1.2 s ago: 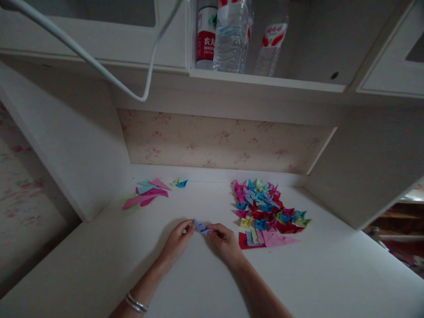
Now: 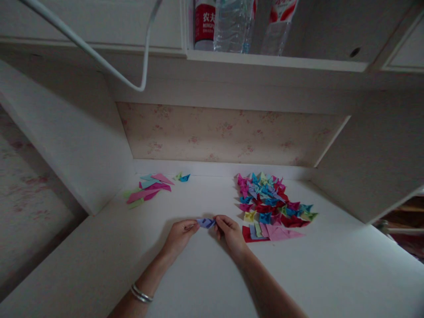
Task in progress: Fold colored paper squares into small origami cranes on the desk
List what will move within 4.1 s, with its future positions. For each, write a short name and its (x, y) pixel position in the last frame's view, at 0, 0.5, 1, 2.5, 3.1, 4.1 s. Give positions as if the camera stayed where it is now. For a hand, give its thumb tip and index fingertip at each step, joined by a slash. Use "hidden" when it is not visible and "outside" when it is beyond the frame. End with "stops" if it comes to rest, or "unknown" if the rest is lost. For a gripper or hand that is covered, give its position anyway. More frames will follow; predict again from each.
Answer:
lavender origami crane: (207, 223) (208, 223) (288, 221) (308, 222) (316, 225) (316, 225)
left hand: (201, 224)/(202, 225) (201, 225)/(204, 226) (200, 224)/(201, 224) (200, 225)/(200, 225) (182, 191)/(184, 192) (183, 180)/(186, 180)
right hand: (217, 217)/(213, 221) (218, 216)/(214, 220) (301, 223)/(296, 222) (315, 226)/(311, 225) (210, 237)/(206, 242) (211, 243)/(205, 250)

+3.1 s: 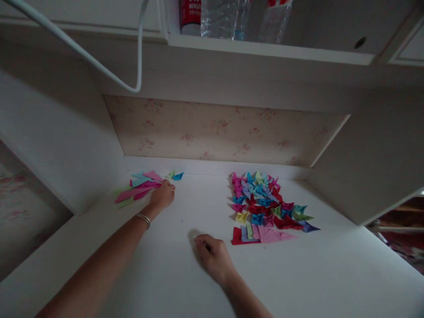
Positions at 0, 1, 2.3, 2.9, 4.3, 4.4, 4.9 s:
blue origami crane: (178, 177) (181, 177) (227, 200) stops
left hand: (173, 190)/(175, 191) (175, 179)/(178, 178) (223, 200)/(226, 202) (226, 201)/(230, 202) (177, 230)/(180, 234) stops
right hand: (198, 240)/(194, 244) (199, 247)/(192, 253) (200, 247)/(193, 252) (200, 247)/(194, 255) (176, 177)/(174, 175) (171, 176)/(170, 173) (162, 180)/(166, 177)

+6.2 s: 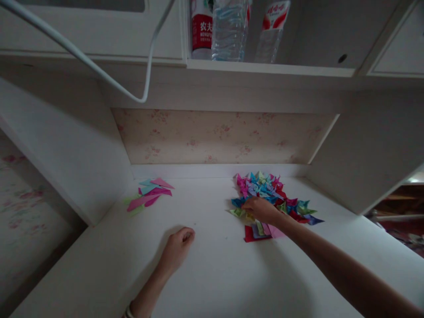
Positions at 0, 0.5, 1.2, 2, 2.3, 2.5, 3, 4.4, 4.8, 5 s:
pink folded paper triangle: (140, 202) (140, 202) (140, 202) (141, 202) (142, 201) (143, 200) (144, 192) (230, 245) (232, 240) (233, 240)
left hand: (194, 234)/(196, 236) (194, 235)/(197, 238) (166, 217)/(168, 219) (135, 214)/(136, 213) unknown
right hand: (249, 210)/(243, 212) (250, 218)/(237, 219) (224, 262)/(215, 266) (225, 262)/(216, 266) (224, 261)/(216, 268) (224, 261)/(216, 267) (224, 258)/(218, 265) (239, 240)/(240, 249) (238, 236)/(238, 242) (241, 235)/(244, 244)

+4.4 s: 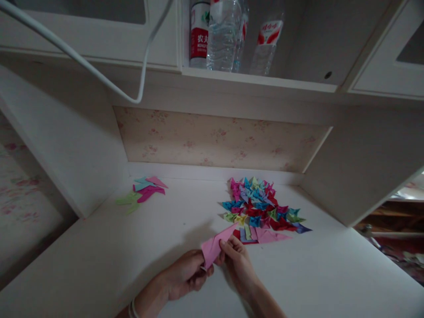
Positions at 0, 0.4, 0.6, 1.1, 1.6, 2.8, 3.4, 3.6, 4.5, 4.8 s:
pink folded paper triangle: (214, 246) (218, 241) (220, 241) (273, 235) stops
pink folded paper triangle: (157, 182) (157, 182) (157, 182) (157, 182) (157, 182) (157, 182) (160, 182) (160, 182) (190, 234) (195, 236)
left hand: (214, 254)/(218, 262) (211, 243)/(210, 255) (211, 243)/(209, 256) (212, 248)/(213, 255) (213, 253)/(214, 258) unknown
right hand: (222, 241)/(223, 249) (222, 237)/(223, 243) (226, 236)/(228, 246) (281, 233)/(290, 239) (278, 234)/(287, 243) (293, 236)/(299, 249) (293, 234)/(299, 249) (293, 235)/(299, 249) (289, 238)/(296, 253) (214, 254)/(211, 252)

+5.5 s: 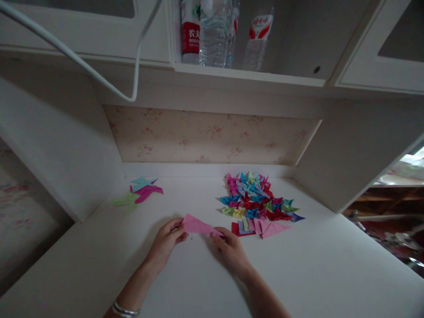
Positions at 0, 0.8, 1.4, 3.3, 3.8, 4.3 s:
pink folded paper triangle: (197, 226) (215, 232) (278, 227) (277, 231) stops
light blue folded paper triangle: (140, 185) (140, 185) (140, 185) (141, 184) (141, 182) (173, 204)
left hand: (187, 226)/(188, 222) (199, 237)/(201, 234) (199, 237)/(200, 237) (144, 194)/(143, 197) (140, 188)/(140, 189) (163, 204)/(165, 202)
right hand: (213, 234)/(209, 234) (236, 228)/(231, 237) (298, 228)/(297, 229) (226, 245)/(225, 250) stops

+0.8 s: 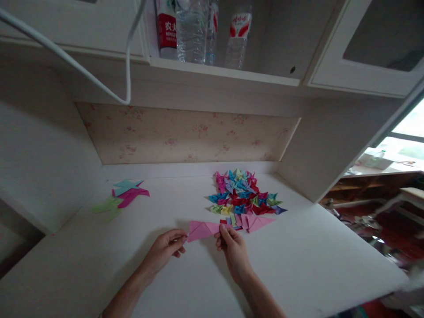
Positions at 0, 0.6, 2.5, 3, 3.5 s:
pink folded paper triangle: (202, 231) (264, 220) (262, 224) stops
light blue folded paper triangle: (124, 188) (124, 188) (124, 187) (124, 186) (158, 207)
left hand: (187, 237)/(189, 234) (187, 237)/(188, 237) (128, 197)/(128, 201) (122, 191)/(123, 193) (148, 207)/(150, 204)
right hand: (223, 225)/(218, 234) (281, 219)/(280, 221) (214, 243)/(213, 248) stops

